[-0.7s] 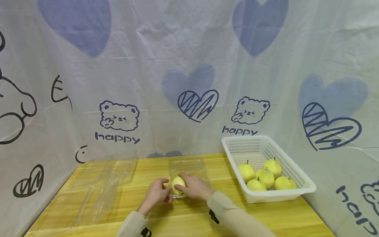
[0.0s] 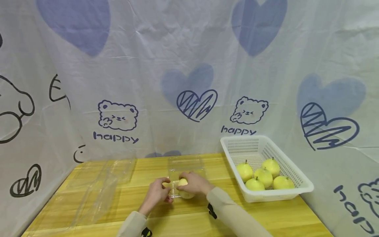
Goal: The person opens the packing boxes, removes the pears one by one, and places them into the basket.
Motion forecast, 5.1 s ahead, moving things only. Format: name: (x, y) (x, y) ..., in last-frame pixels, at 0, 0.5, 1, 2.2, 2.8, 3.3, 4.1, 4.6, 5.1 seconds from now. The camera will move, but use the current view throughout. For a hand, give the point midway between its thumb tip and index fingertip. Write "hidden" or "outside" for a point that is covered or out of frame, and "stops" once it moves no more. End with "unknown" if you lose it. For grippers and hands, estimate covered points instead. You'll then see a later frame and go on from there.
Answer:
yellow pear: (185, 187) (189, 178) (195, 172) (226, 154) (244, 150) (257, 153) (252, 161) (252, 164) hidden
left hand: (171, 181) (171, 181) (176, 175) (221, 183) (240, 185) stops
right hand: (177, 180) (181, 175) (188, 169) (217, 152) (234, 147) (248, 152) (245, 161) (245, 163) unknown

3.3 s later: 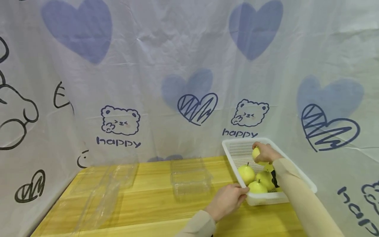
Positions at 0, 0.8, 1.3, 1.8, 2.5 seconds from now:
yellow pear: (259, 155) (254, 163) (254, 166) hidden hidden
left hand: (245, 189) (244, 188) (243, 188) (242, 189) (220, 187)
right hand: (250, 154) (247, 163) (247, 165) unknown

